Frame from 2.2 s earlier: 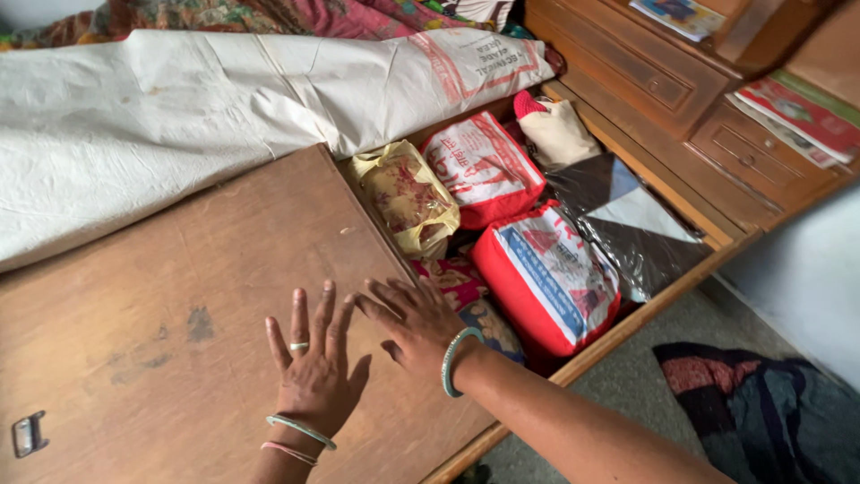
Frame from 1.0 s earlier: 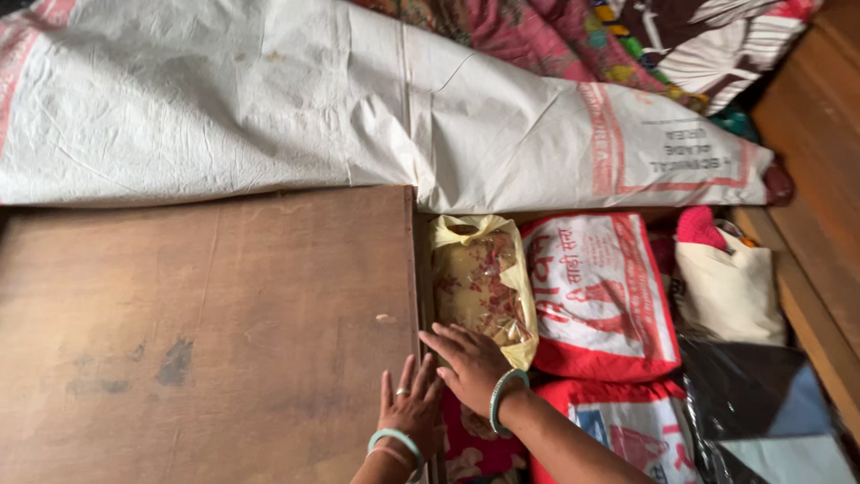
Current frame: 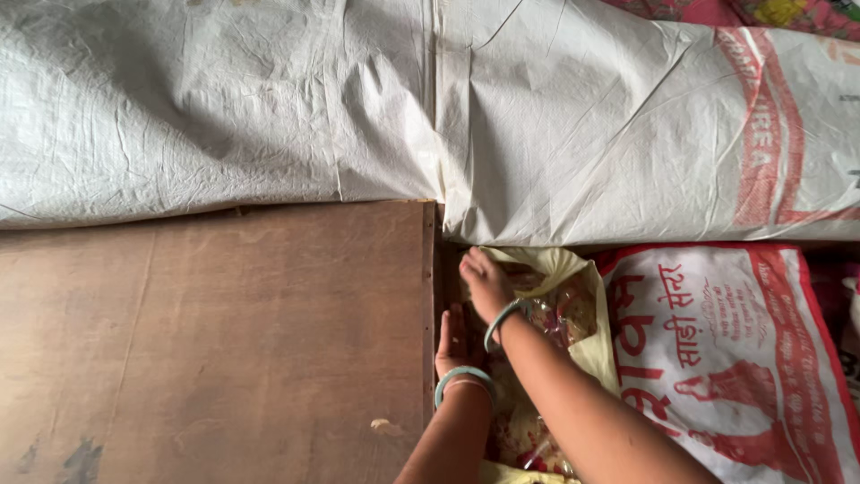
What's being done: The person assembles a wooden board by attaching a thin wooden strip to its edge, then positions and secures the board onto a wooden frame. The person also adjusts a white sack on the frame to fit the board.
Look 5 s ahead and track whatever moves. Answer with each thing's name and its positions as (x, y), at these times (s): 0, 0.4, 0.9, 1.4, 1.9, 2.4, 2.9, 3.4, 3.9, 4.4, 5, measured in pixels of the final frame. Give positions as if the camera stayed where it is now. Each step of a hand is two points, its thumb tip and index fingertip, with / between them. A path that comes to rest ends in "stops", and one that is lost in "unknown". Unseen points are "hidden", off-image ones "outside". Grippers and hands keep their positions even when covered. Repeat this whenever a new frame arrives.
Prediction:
brown wooden board: (202, 370) (206, 296) (204, 313) (211, 308) (207, 269) (217, 258) (299, 256) stops
white woven sack with red print: (376, 101) (392, 50) (370, 73) (373, 77) (386, 66) (395, 78) (402, 74) (420, 62) (419, 72) (432, 56) (426, 63)
left hand: (483, 347)/(472, 317) (489, 345)/(478, 317) (492, 328)/(481, 304) (501, 285)/(489, 263) (433, 168)/(413, 170) (435, 187)/(423, 186) (401, 178)/(348, 131) (368, 130)/(333, 71) (345, 145)/(334, 88) (354, 121)/(342, 44) (316, 98)/(327, 39)
right hand: (467, 259)/(473, 246) (510, 195)/(480, 226) (497, 167)/(479, 186) (490, 146)/(475, 155) (491, 135)/(478, 155) (490, 121)/(476, 150) (494, 104)/(482, 135) (485, 98)/(477, 119) (497, 101)/(487, 124) (522, 81)/(510, 101) (543, 98)/(533, 115)

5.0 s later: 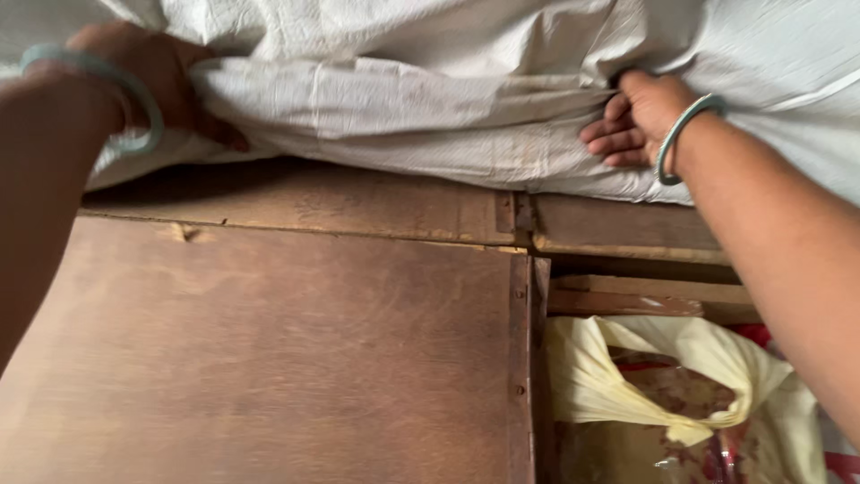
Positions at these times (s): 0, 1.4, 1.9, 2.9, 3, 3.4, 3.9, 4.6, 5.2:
brown wooden board: (262, 370) (206, 462) (229, 473) (364, 464) (373, 456) (380, 464) (377, 473) (386, 456) (395, 474)
white woven sack with red print: (437, 67) (393, 94) outside stops
left hand: (237, 156)/(232, 43) (513, 406)/(450, 325) (513, 403)/(467, 324) outside/(557, 433) outside/(572, 430) (613, 475)/(566, 414) (619, 465)/(568, 408) (618, 452)/(567, 396) (606, 440)/(552, 390)
right hand: (624, 83)/(610, 114) (615, 68)/(605, 111) (563, 231)/(588, 212) (588, 356)/(582, 315) (599, 349)/(594, 308) (603, 293)/(626, 251) (584, 286)/(596, 276) (597, 295)/(603, 293) (618, 343)/(631, 283)

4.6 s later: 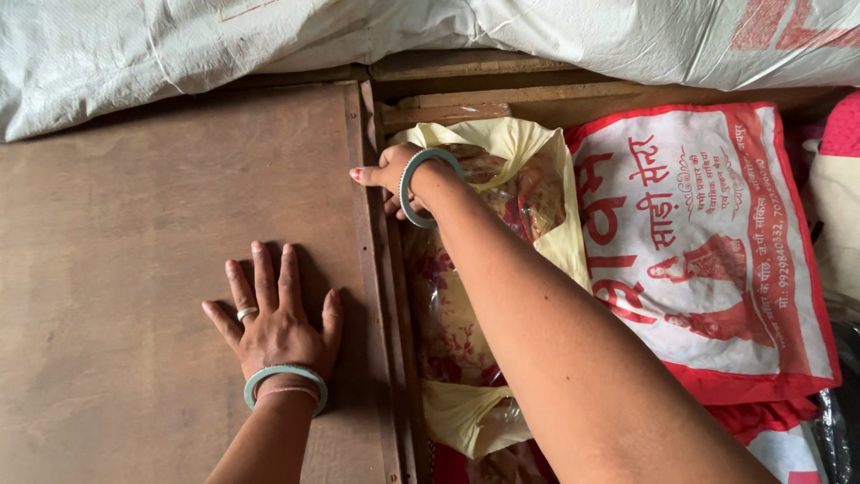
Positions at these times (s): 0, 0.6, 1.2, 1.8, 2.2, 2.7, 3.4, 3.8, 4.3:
brown wooden board: (161, 316) (162, 325) (164, 354) (131, 410) (123, 449) outside outside outside outside
left hand: (335, 295)/(287, 246) (329, 287)/(279, 244) (311, 283)/(277, 243) (331, 462)/(281, 421) (341, 460)/(302, 417) (326, 468)/(302, 421) outside outside outside
right hand: (353, 172)/(380, 179) (348, 206)/(371, 156) (341, 351)/(334, 295) (334, 353)/(323, 313) (333, 358)/(330, 314) outside/(322, 460) outside/(288, 476) outside outside

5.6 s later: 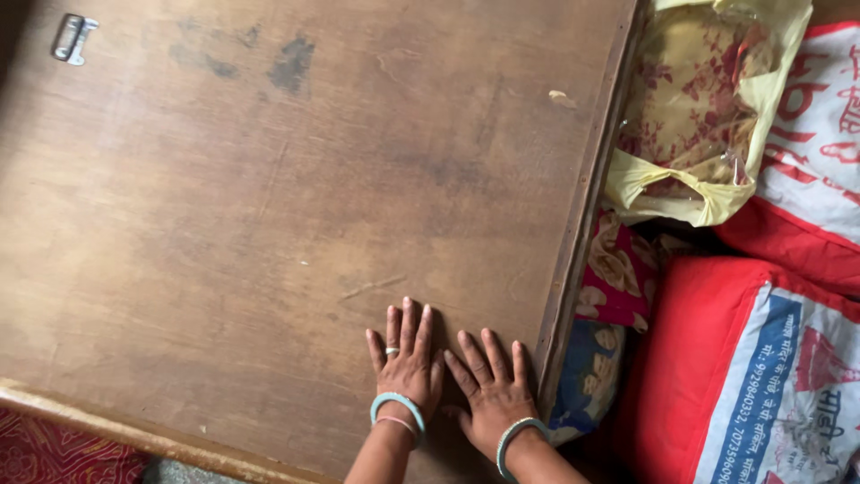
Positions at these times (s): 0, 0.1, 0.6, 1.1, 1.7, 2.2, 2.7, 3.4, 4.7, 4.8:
brown wooden board: (296, 155) (294, 150) (294, 158) (309, 156) (300, 152) (284, 169) (294, 151) (328, 153) (419, 219) (418, 222)
left hand: (441, 350)/(422, 304) (424, 356)/(389, 311) (402, 405)/(313, 340) (399, 422)/(316, 351) (393, 406)/(368, 338) outside/(453, 432) outside/(445, 424) (447, 474)/(442, 411) outside/(472, 394) outside/(471, 393)
right hand: (452, 405)/(450, 345) (440, 416)/(436, 354) (413, 439)/(414, 381) (379, 432)/(370, 363) (505, 427)/(497, 380) outside/(526, 461) outside/(511, 456) (518, 474)/(510, 413) outside/(508, 435) outside/(507, 434)

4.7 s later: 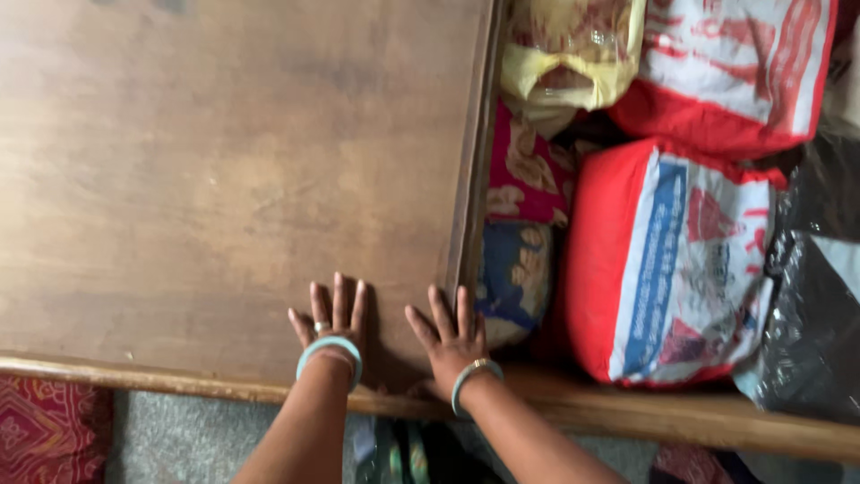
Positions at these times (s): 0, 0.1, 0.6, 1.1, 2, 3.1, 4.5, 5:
brown wooden board: (215, 114) (218, 119) (215, 119) (158, 111) (102, 95) (54, 103) outside outside
left hand: (385, 402)/(361, 288) (382, 399)/(360, 287) (391, 388)/(363, 279) (386, 390)/(352, 279) (319, 368)/(329, 320) (243, 379)/(234, 341) (160, 446)/(148, 390) (124, 432)/(80, 366)
right hand: (413, 399)/(408, 312) (411, 401)/(409, 312) (416, 390)/(411, 300) (429, 371)/(400, 328) (390, 423)/(422, 382) (364, 449)/(382, 395) (265, 419)/(282, 308) (271, 416)/(299, 294)

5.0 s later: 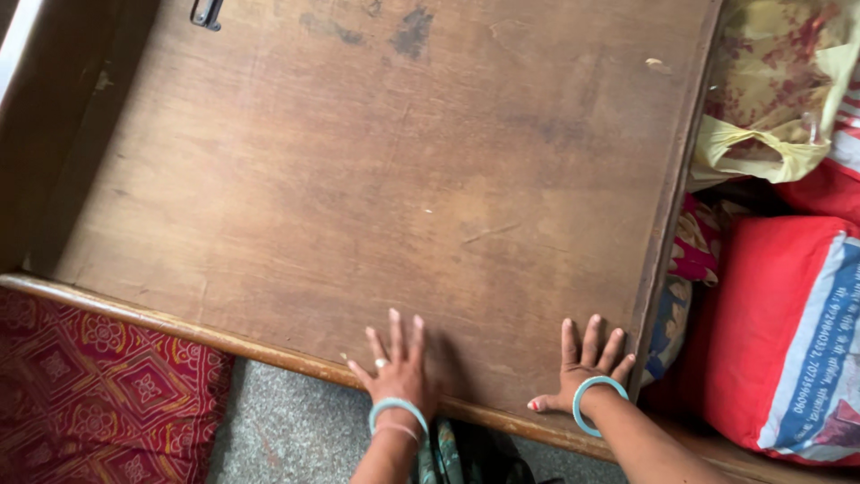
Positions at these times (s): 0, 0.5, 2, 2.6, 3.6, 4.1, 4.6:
brown wooden board: (396, 128) (389, 126) (377, 91) (378, 101) (480, 101) stops
left hand: (439, 380)/(416, 317) (419, 377)/(362, 292) (426, 380)/(365, 292) (430, 380)/(366, 292) (196, 383)/(138, 316) outside unknown
right hand: (531, 408)/(569, 319) (528, 385)/(571, 318) (472, 334)/(448, 232) (473, 329)/(437, 235) (321, 344)/(303, 296) outside/(83, 431) outside

